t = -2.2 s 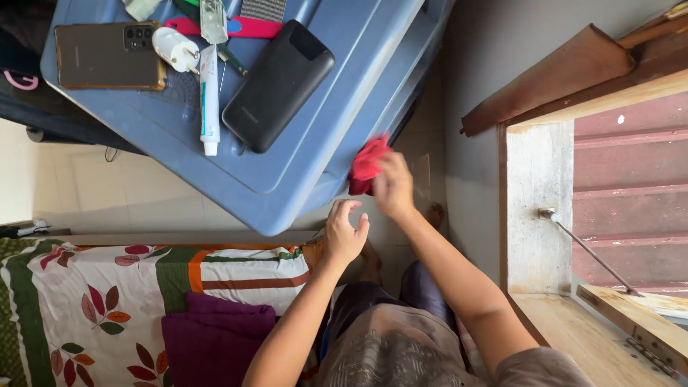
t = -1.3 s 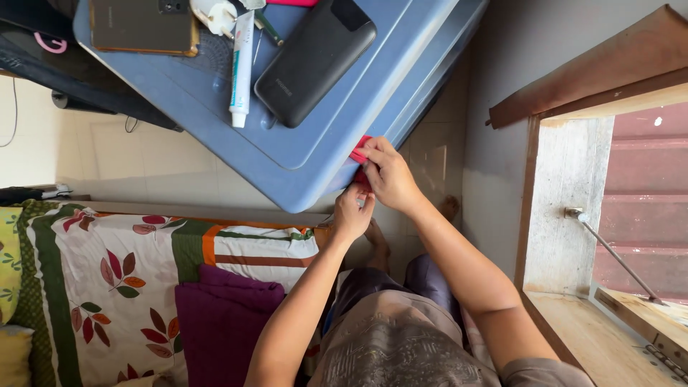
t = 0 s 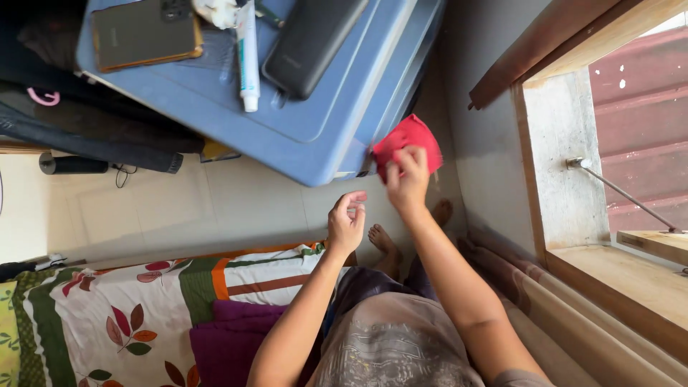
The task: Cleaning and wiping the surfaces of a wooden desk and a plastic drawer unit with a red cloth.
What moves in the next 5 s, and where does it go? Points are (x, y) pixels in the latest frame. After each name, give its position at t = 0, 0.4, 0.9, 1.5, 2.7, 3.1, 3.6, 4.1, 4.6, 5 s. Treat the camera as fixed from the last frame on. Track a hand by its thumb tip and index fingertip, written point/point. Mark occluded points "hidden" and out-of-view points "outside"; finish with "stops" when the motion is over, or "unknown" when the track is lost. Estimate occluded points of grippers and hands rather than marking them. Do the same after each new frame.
red cloth: (406, 144) (414, 117) (418, 75) (428, 58) (439, 30) (447, 63) (425, 74) (412, 108) (401, 112) (417, 110)
left hand: (360, 205)/(363, 193) (390, 191)/(393, 183) (397, 176)/(400, 170) (387, 178)/(388, 172) (403, 137)/(403, 126) (403, 139)/(403, 126) (405, 143)/(406, 132) (400, 138)/(400, 129) (396, 160)/(400, 155) (394, 173)/(396, 168)
right hand: (387, 166)/(384, 154) (432, 100)/(426, 95) (392, 112)/(392, 97) (401, 85)/(400, 73) (443, 26)/(445, 22) (464, 44)/(469, 41) (434, 62)/(434, 58) (415, 104)/(415, 96) (393, 129)/(398, 114) (428, 97)/(432, 91)

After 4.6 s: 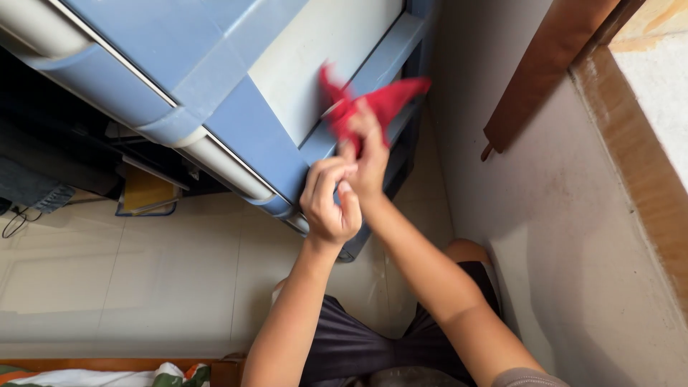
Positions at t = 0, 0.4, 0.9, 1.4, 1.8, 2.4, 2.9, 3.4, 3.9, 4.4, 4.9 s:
red cloth: (365, 105) (399, 134) (379, 152) (367, 180) (374, 198) (392, 182) (377, 132) (401, 200) (396, 150) (369, 199) (361, 222)
left hand: (342, 181)/(350, 167) (345, 223)/(348, 212) (351, 230)/(356, 225) (356, 245)/(359, 241) (384, 231)/(361, 216) (379, 189)/(377, 176) (343, 238)/(344, 230) (345, 237)/(344, 229) (337, 242)/(337, 237) (336, 246)/(335, 236) (354, 247)/(352, 238)
right hand: (348, 138)/(359, 110) (416, 112)/(422, 102) (362, 180)/(355, 164) (354, 208)/(336, 196) (383, 188)/(375, 176) (393, 187)/(397, 167) (375, 149)/(370, 138) (411, 177)/(411, 164) (382, 168)/(381, 157) (356, 227)/(347, 206) (368, 225)/(360, 212)

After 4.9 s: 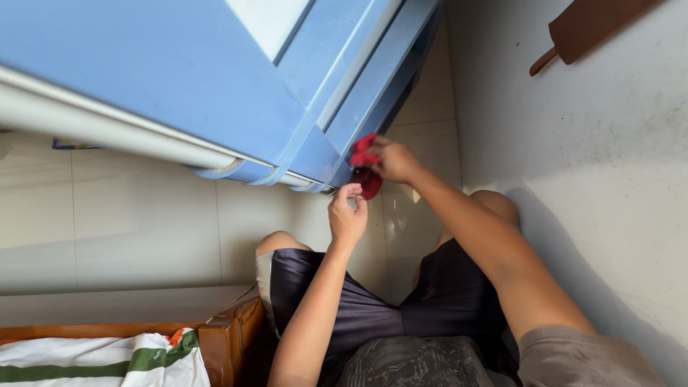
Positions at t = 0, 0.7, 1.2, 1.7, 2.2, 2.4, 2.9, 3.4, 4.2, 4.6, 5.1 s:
red cloth: (365, 164) (355, 158) (416, 100) (370, 154) (382, 151) (382, 146) (394, 142) (398, 113) (371, 166) (400, 168) (373, 191)
left hand: (360, 197)/(357, 186) (356, 209)/(354, 198) (382, 194)/(379, 187) (367, 200)/(365, 195) (372, 206)/(370, 202) (369, 207)/(368, 202) (358, 202)/(354, 199) (367, 195)/(355, 190) (331, 190)/(322, 192) (335, 186)/(330, 183) (341, 201)/(334, 199)
right hand: (374, 167)/(364, 152) (354, 168)/(358, 149) (421, 97)/(428, 87) (363, 160)/(365, 142) (391, 161)/(384, 152) (387, 156)/(386, 143) (399, 149)/(401, 139) (386, 124)/(400, 106) (372, 175)/(372, 166) (400, 177)/(400, 173) (377, 195)/(374, 191)

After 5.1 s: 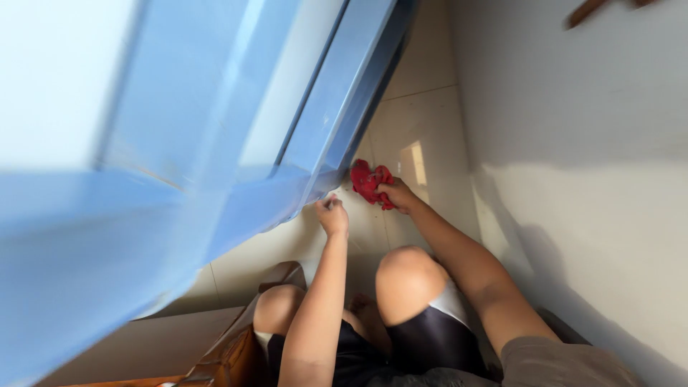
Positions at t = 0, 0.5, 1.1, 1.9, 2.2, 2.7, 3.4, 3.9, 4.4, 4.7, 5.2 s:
red cloth: (371, 183) (487, 181) hidden outside outside outside outside outside outside outside outside
left hand: (336, 198)/(328, 195) (476, 228)/(444, 199) unknown
right hand: (376, 187)/(372, 182) (510, 216)/(485, 184) unknown

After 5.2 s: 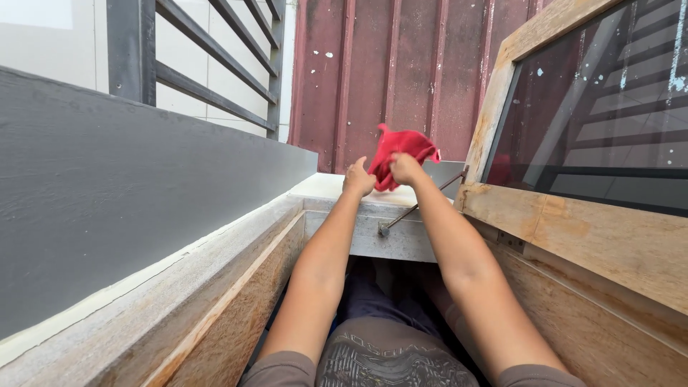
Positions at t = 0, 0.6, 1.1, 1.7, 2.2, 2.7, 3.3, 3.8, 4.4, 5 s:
red cloth: (401, 152) (389, 150) (384, 165) (399, 156) (379, 164) (368, 170) (348, 271) outside outside outside
left hand: (371, 176)/(362, 157) (372, 168)/(354, 150) (366, 180)/(357, 158) (390, 165)/(381, 160) (357, 146)/(366, 148) (344, 184)/(341, 183) (333, 253)/(331, 244) (311, 323)/(308, 318) (292, 333)/(291, 339) (298, 326)/(295, 322)
right hand: (385, 180)/(380, 179) (415, 142)/(412, 134) (389, 183)/(384, 185) (419, 143)/(410, 139) (391, 182)/(389, 181) (372, 163)/(377, 165) (358, 312)/(340, 276) outside outside outside

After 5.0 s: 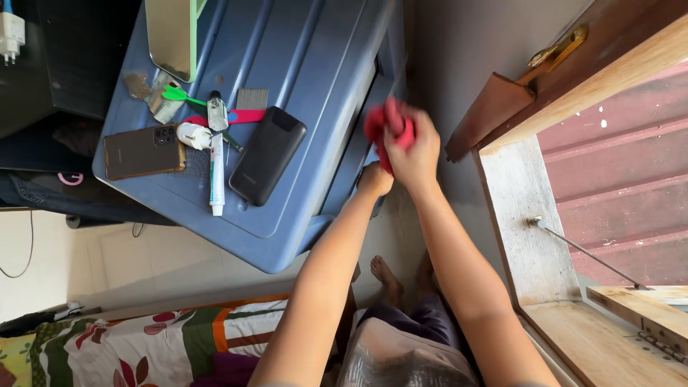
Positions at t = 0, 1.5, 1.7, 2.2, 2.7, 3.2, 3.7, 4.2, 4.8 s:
red cloth: (387, 129) (384, 66) (357, 125) (395, 78) (392, 78) (384, 154) (366, 181) (385, 156) (404, 154)
left hand: (388, 174)/(387, 172) (360, 172)/(361, 159) (359, 188)/(363, 173) (368, 203)/(365, 186) (360, 204)/(361, 188) (370, 236)/(368, 224) (372, 228)/(369, 219) (382, 224)/(380, 213) (384, 218)/(383, 207)
right hand: (387, 128)/(399, 111) (386, 63)/(400, 42) (353, 136)/(357, 119) (392, 89)/(397, 66) (392, 95)/(396, 66) (403, 149)/(398, 136) (362, 213)/(359, 206) (380, 168)/(378, 159) (407, 149)/(408, 144)

